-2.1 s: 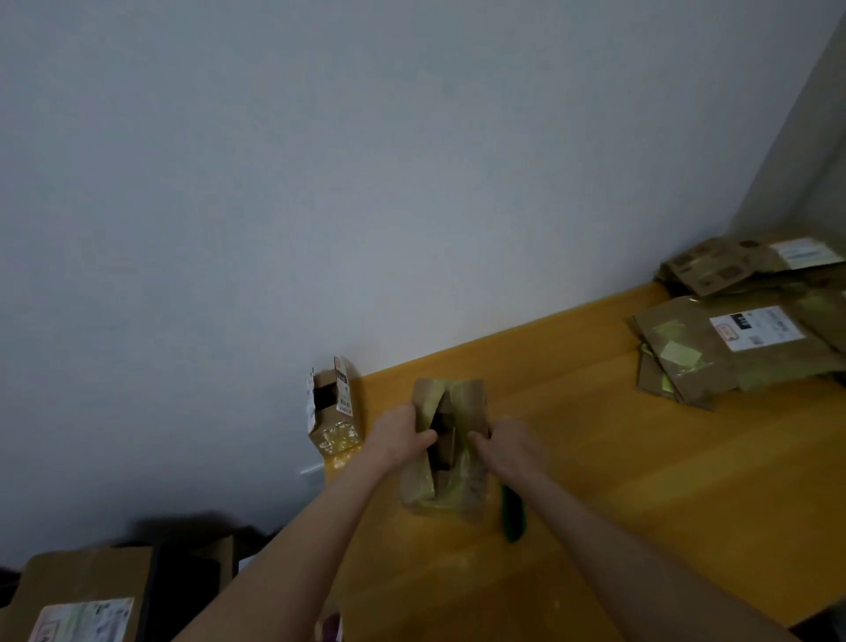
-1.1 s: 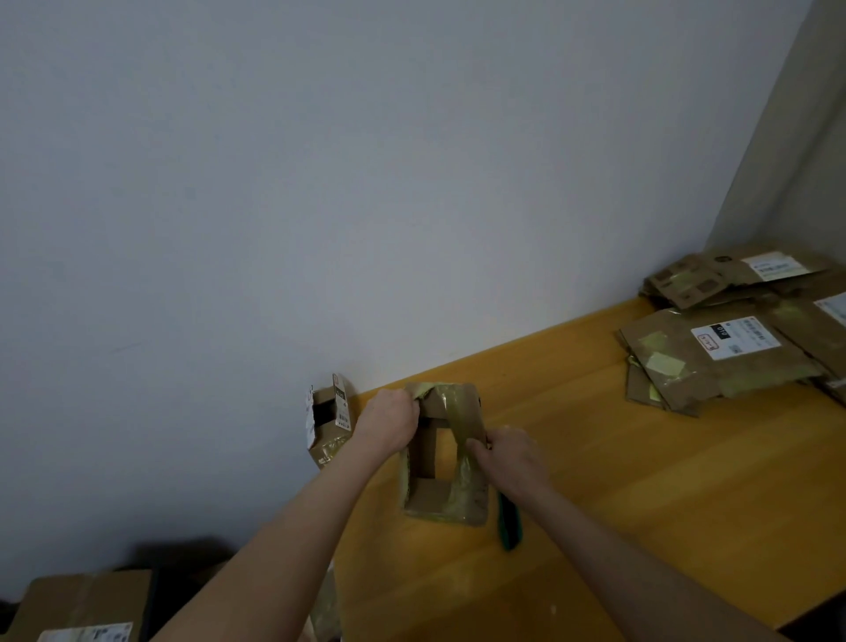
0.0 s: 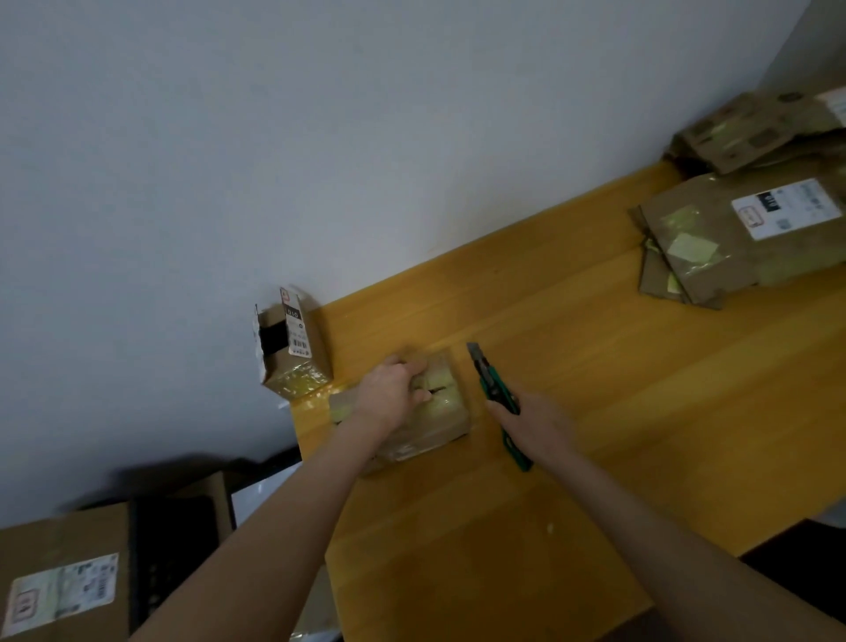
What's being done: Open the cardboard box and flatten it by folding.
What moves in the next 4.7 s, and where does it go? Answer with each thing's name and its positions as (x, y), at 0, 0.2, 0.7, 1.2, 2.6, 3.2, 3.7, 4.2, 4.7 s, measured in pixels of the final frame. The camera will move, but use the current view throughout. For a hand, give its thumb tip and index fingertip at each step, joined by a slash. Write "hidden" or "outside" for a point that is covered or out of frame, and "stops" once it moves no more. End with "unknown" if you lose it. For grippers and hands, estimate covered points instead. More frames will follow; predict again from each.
medium taped brown cardboard box: (403, 412) (404, 414) (403, 414) (404, 413) (460, 427) (452, 402) (440, 360) (436, 384) (417, 342)
green and black utility knife: (501, 405) (505, 426) (512, 427) (527, 438) hidden hidden (499, 542) stops
left hand: (430, 387)/(426, 354) (428, 390)/(426, 356) (429, 391)/(427, 357) (429, 388)/(428, 357) (406, 353)/(402, 389) (400, 343)/(411, 370) (345, 305)/(369, 325) (407, 289)/(401, 333) (340, 300)/(252, 264)
right hand: (485, 399)/(495, 386) (487, 417)/(490, 378) (493, 416)/(481, 381) (504, 422)/(502, 399) (467, 384)/(483, 363) (466, 356)/(516, 325) (505, 317)/(500, 329) (452, 343)/(503, 283) (495, 313)/(502, 349)

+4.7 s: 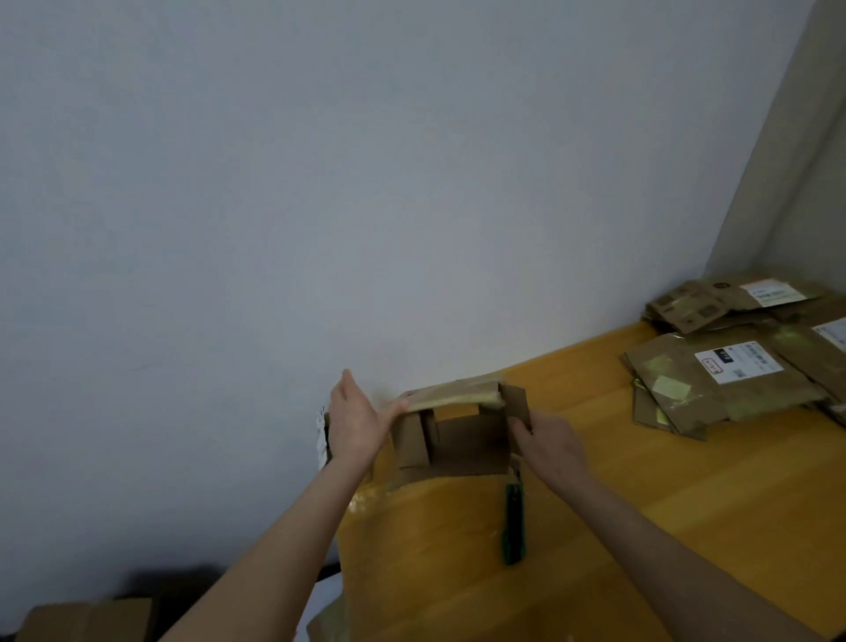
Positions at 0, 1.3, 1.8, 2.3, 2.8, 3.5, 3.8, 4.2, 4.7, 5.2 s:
medium taped brown cardboard box: (457, 432) (426, 475) (459, 509) (468, 484) (472, 512) (460, 513) (469, 460) (452, 466) (409, 536) (475, 524)
green and black utility knife: (513, 512) (513, 512) (513, 512) (513, 512) (513, 512) (513, 512) (513, 512) (513, 512) (519, 502) (561, 487)
left hand: (406, 397)/(348, 370) (363, 445)/(376, 442) (430, 492)/(410, 458) (431, 452)/(419, 429) (427, 522)/(431, 526) (436, 522)/(414, 507) (397, 454)/(411, 449) (397, 485)/(411, 472) (346, 519)/(325, 498) (422, 513)/(394, 490)
right hand: (513, 413)/(519, 440) (470, 509)/(468, 470) (505, 500)/(514, 525) (537, 450)/(519, 458) (473, 490)/(516, 499) (517, 483)/(517, 489) (530, 452)/(522, 448) (520, 449)/(520, 457) (515, 502)/(511, 482) (534, 495)/(529, 495)

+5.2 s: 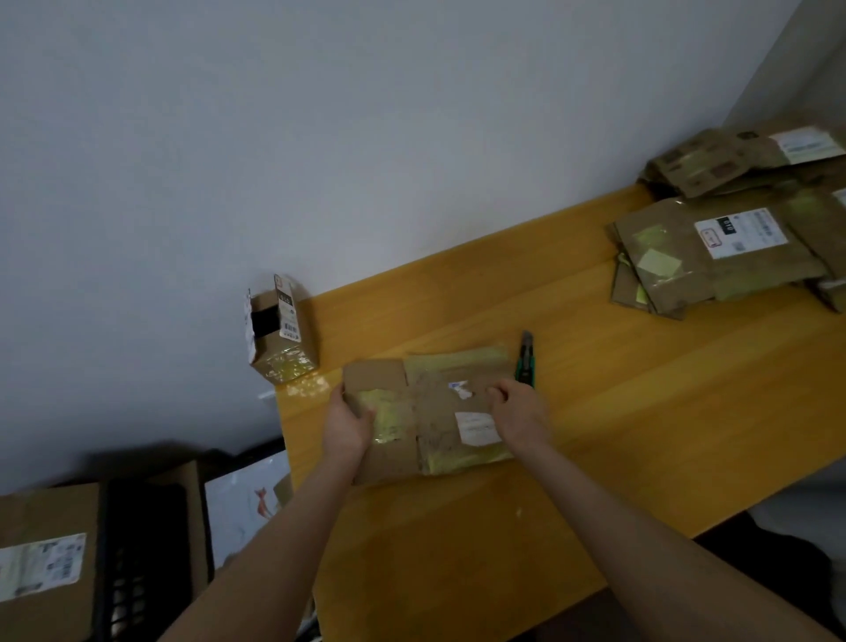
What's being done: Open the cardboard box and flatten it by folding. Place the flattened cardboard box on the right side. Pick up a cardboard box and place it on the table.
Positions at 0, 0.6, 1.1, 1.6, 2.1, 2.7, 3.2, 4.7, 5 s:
medium taped brown cardboard box: (430, 414) (432, 435) (434, 438) (429, 423) (437, 395) (600, 292) (700, 210) (777, 171) (777, 171)
left hand: (371, 405)/(341, 381) (421, 410)/(412, 383) (423, 413)/(411, 384) (384, 404)/(360, 363) (377, 391)/(344, 377) (614, 273)/(575, 287) (729, 175)/(695, 185) (724, 230)/(706, 184) (596, 335)/(570, 292)
right hand: (495, 385)/(490, 383) (432, 403)/(437, 372) (430, 400)/(440, 378) (466, 401)/(493, 366) (515, 376)/(512, 389) (761, 269)/(788, 254) outside (780, 210)/(770, 168) (646, 293)/(630, 256)

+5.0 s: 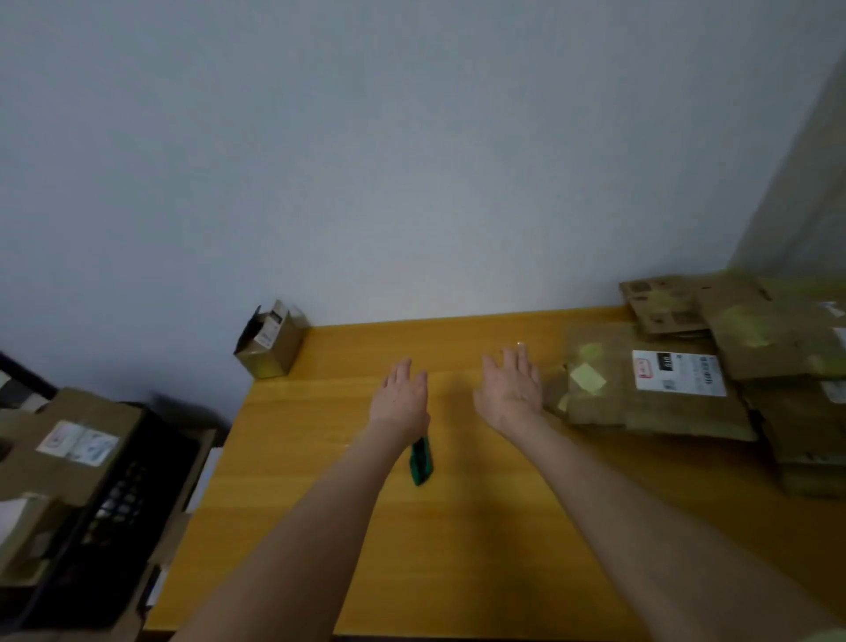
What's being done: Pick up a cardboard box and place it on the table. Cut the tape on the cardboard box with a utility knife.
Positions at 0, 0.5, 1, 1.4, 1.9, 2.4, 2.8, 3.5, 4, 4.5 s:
green and black utility knife: (420, 454) (420, 454) (420, 454) (420, 454) (420, 454) (420, 454) (413, 426) (353, 429) stops
small cardboard box with white label: (271, 342) (271, 342) (271, 342) (277, 336) (326, 368) (326, 392) (318, 388) (327, 386) stops
left hand: (424, 402)/(422, 363) (289, 411)/(279, 370) (277, 343)/(231, 310) (278, 352)/(255, 328) (290, 335)/(299, 356) (302, 415)/(321, 348) (296, 408)/(319, 351) (304, 406)/(330, 356) stops
right hand: (481, 382)/(487, 350) (342, 410)/(351, 377) (325, 377)/(332, 354) (322, 384)/(337, 362) (337, 330)/(359, 350) (338, 352)/(342, 384) (396, 429)/(420, 424) (351, 400)/(352, 409) (343, 402)/(358, 381) (339, 408)/(355, 384)

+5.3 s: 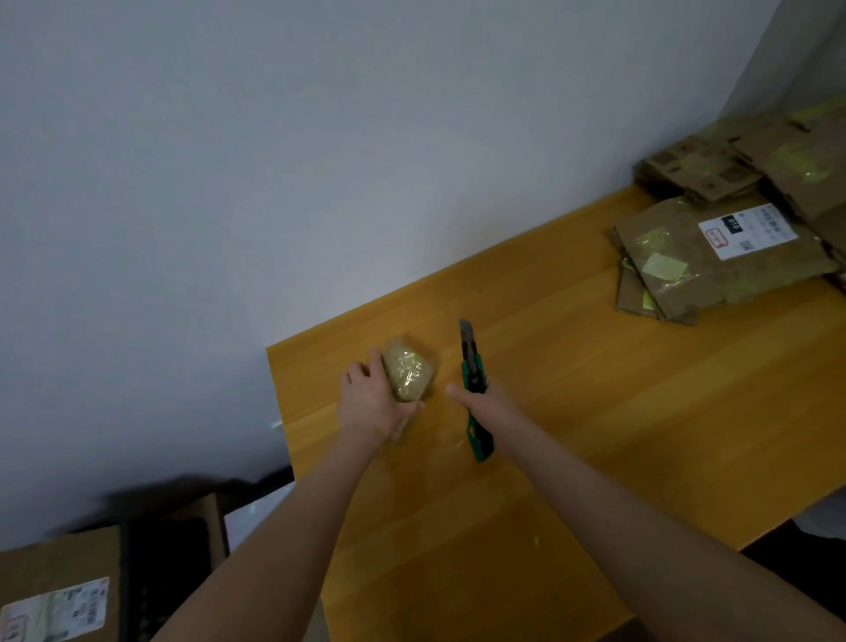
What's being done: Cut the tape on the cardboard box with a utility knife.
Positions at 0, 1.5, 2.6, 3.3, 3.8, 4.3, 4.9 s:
green and black utility knife: (475, 389) (411, 427) (437, 462) (428, 404) (448, 453) (446, 468) (449, 423)
small cardboard box with white label: (400, 377) (386, 408) (375, 406) (381, 421) (380, 419) (379, 420) (375, 437)
left hand: (425, 403)/(372, 345) (367, 384)/(355, 367) (342, 395)/(326, 392) (387, 454)/(378, 376) (386, 452)/(372, 378) (387, 450)/(368, 378) (389, 429)/(338, 391)
right hand: (446, 383)/(467, 379) (404, 420)/(401, 373) (423, 454)/(431, 437) (421, 400)/(423, 416) (437, 440)/(428, 408) (433, 459)/(440, 446) (451, 426)/(454, 410)

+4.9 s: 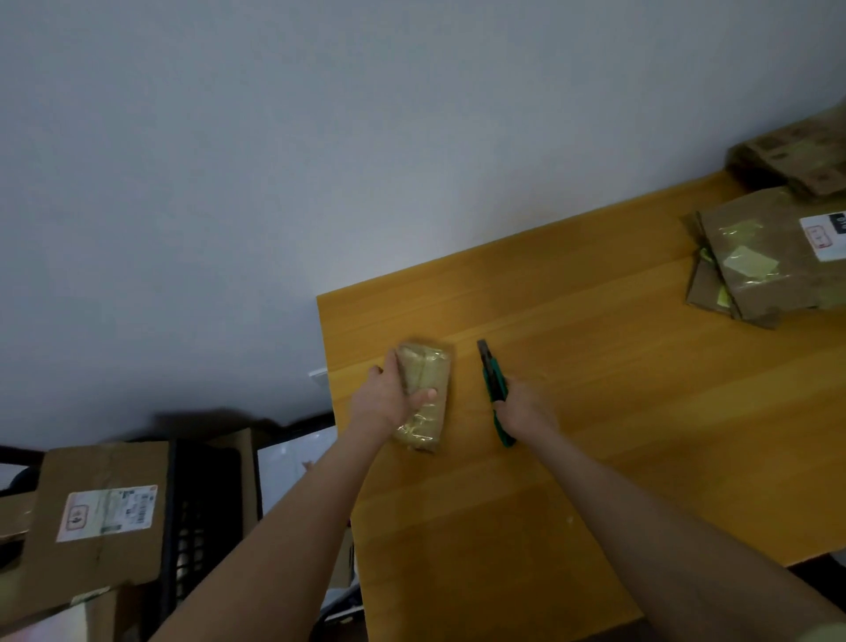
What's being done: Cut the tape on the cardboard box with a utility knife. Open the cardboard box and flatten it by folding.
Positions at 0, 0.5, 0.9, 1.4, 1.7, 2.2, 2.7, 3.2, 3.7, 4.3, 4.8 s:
small cardboard box with white label: (420, 394) (422, 399) (426, 400) (461, 351) (471, 323) (488, 322) (472, 323) (465, 353) (441, 341) (459, 338) (459, 317)
left hand: (436, 389)/(387, 346) (433, 401)/(385, 352) (433, 400)/(385, 347) (431, 336)/(427, 342) (439, 307)/(447, 327) (464, 308)/(455, 340) (422, 287)/(428, 314) (455, 289)/(451, 290) (430, 327)/(392, 304) (432, 315)/(445, 299) (437, 303)/(441, 276)
right hand: (496, 396)/(500, 381) (423, 392)/(443, 411) (444, 392)/(459, 406) (482, 339)/(491, 362) (501, 317)/(502, 325) (503, 310)/(518, 318) (511, 307)/(532, 293) (503, 289)/(504, 310) (504, 295)/(500, 325) (520, 320)/(510, 324) (532, 313)/(510, 317)

